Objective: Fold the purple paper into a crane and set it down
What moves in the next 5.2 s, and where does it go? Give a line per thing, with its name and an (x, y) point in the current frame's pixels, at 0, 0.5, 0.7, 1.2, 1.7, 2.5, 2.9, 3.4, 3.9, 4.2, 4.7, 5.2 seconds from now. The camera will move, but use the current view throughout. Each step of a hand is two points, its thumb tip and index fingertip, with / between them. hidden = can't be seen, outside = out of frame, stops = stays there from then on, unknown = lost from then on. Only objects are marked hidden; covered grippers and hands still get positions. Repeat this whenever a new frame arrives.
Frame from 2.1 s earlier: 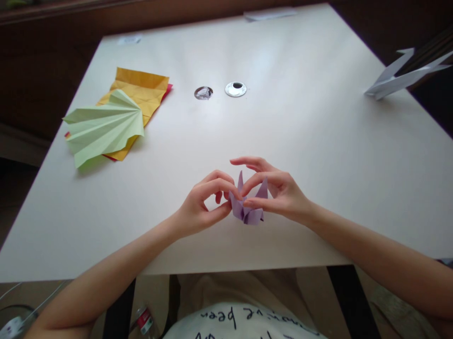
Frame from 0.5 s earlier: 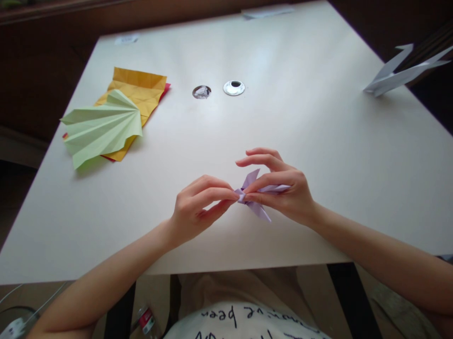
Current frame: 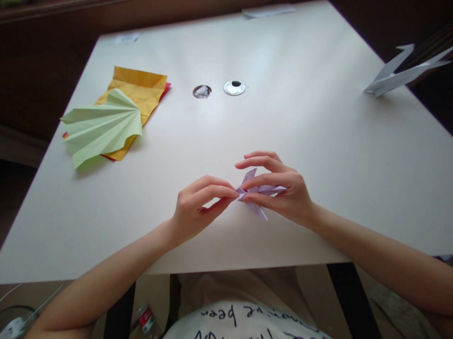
purple paper crane: (252, 193) (252, 192) (251, 193) (254, 193) (253, 194) (252, 196) (248, 196) (247, 197) (232, 176) (232, 176) (232, 173) (233, 169)
left hand: (233, 197)/(240, 198) (234, 198)/(239, 197) (234, 198)/(237, 197) (233, 197)/(233, 192) (230, 199)/(231, 192) (237, 200)/(237, 199) (235, 199)/(237, 192) (233, 198)/(237, 197) (223, 182)/(221, 173) (225, 180)/(225, 179) (220, 172)/(218, 173) (217, 169)/(213, 169)
right hand: (242, 195)/(242, 195) (244, 193)/(245, 196) (244, 193)/(245, 197) (243, 194)/(242, 195) (242, 194)/(243, 196) (242, 196)/(243, 201) (242, 195)/(243, 199) (241, 196)/(242, 199) (246, 175)/(242, 176) (245, 173)/(245, 175) (245, 170)/(247, 172) (249, 168)/(252, 169)

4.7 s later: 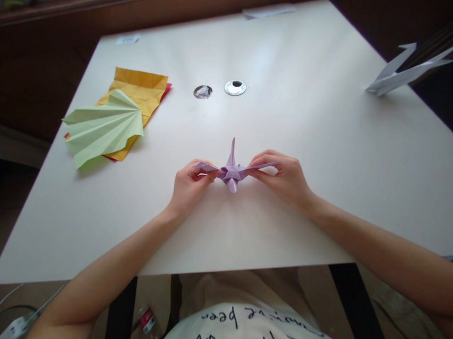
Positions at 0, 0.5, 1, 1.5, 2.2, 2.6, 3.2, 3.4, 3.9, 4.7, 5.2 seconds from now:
purple paper crane: (233, 173) (234, 169) (233, 175) (233, 187) (236, 201) (236, 201) (235, 201) (236, 201) (235, 201) (234, 176) (234, 174)
left hand: (221, 172)/(219, 173) (218, 169)/(215, 169) (220, 170)/(219, 171) (223, 176)/(223, 169) (225, 196)/(231, 196) (225, 194)/(229, 196) (226, 195)/(228, 198) (226, 195)/(228, 198) (227, 197)/(230, 199) (219, 181)/(216, 183) (226, 186)/(217, 185)
right hand: (247, 170)/(249, 172) (250, 168)/(253, 169) (249, 177)/(252, 176) (263, 158)/(246, 164) (244, 194)/(240, 196) (244, 193)/(244, 198) (246, 194)/(246, 199) (247, 194)/(246, 200) (248, 193)/(247, 200) (263, 173)/(260, 164) (257, 172)/(250, 171)

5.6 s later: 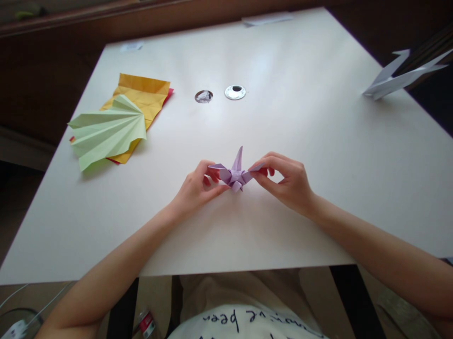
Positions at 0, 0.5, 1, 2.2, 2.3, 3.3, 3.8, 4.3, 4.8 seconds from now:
purple paper crane: (236, 176) (234, 180) (229, 173) (240, 191) (239, 189) (238, 187) (239, 192) (237, 187) (236, 186)
left hand: (228, 186)/(219, 173) (226, 178)/(223, 176) (217, 170)/(214, 169) (232, 189)/(231, 191) (232, 188)/(229, 191) (229, 186)/(227, 186) (233, 191)/(230, 191) (228, 187)/(230, 187) (224, 188)/(228, 185)
right hand: (254, 172)/(253, 175) (258, 177)/(254, 180) (258, 175)/(258, 176) (260, 169)/(260, 163) (260, 166)/(260, 161) (261, 171)/(249, 161) (254, 174)/(244, 174) (261, 173)/(249, 178) (252, 177)/(253, 189)

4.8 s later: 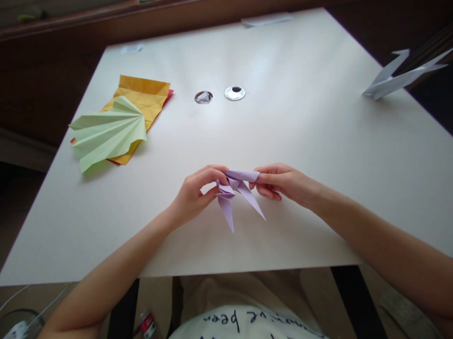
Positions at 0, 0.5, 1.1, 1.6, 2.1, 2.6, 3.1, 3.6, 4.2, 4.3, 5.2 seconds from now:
purple paper crane: (236, 186) (235, 187) (233, 185) (226, 177) (228, 180) (229, 180) (229, 180) (231, 182) (222, 171) (223, 172) (226, 174)
left hand: (224, 189)/(227, 186) (225, 190)/(227, 189) (226, 184)/(225, 185) (219, 173)/(226, 168) (223, 175)/(227, 171) (224, 178)/(221, 179) (224, 178)/(222, 179) (225, 181)/(225, 181) (218, 170)/(219, 168) (218, 173)/(219, 172) (220, 173)/(223, 165)
right hand: (252, 178)/(252, 189) (258, 188)/(275, 190) (256, 178)/(271, 191) (256, 177)/(259, 168) (255, 178)/(256, 183) (255, 176)/(258, 184) (254, 171)/(259, 179) (253, 168)/(259, 177) (246, 182)/(244, 188) (242, 191)/(234, 203) (239, 199)/(232, 197)

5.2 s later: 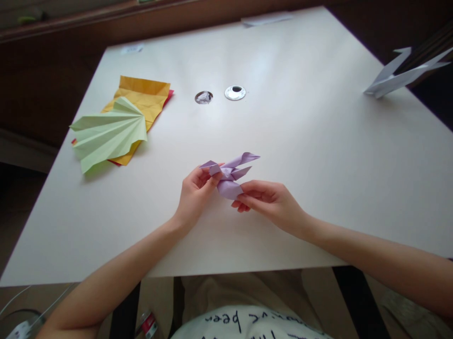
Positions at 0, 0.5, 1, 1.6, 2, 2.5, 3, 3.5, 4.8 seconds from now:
purple paper crane: (227, 174) (222, 170) (231, 180) (235, 185) (228, 177) (234, 185) (235, 185) (234, 182) (226, 173)
left hand: (221, 173)/(223, 165) (216, 169)/(216, 160) (223, 183)/(221, 181) (225, 193)/(224, 187) (220, 181)/(218, 179) (224, 191)/(223, 187) (224, 190)/(224, 185) (225, 187)/(224, 184) (220, 175)/(219, 172)
right hand: (240, 199)/(233, 197) (242, 189)/(235, 190) (241, 194)/(225, 211) (242, 216)/(229, 211) (245, 192)/(245, 201) (243, 218)/(239, 215) (243, 208)/(244, 212) (242, 204)/(249, 206) (246, 200)/(240, 204)

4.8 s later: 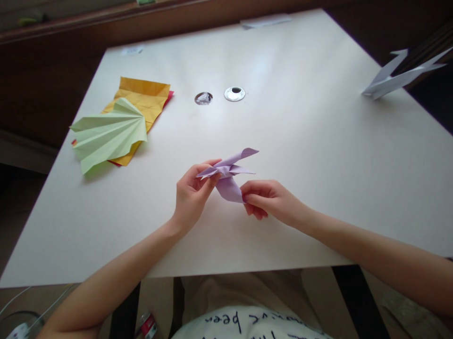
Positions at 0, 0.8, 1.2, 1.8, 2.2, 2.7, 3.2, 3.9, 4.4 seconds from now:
right hand: (246, 200)/(241, 204) (250, 185)/(242, 185) (249, 198)/(244, 197) (251, 187)/(247, 187) (247, 187)/(247, 186) (241, 185)/(242, 186) (243, 186)/(241, 192) (240, 194)/(241, 200) (246, 207)/(240, 202)

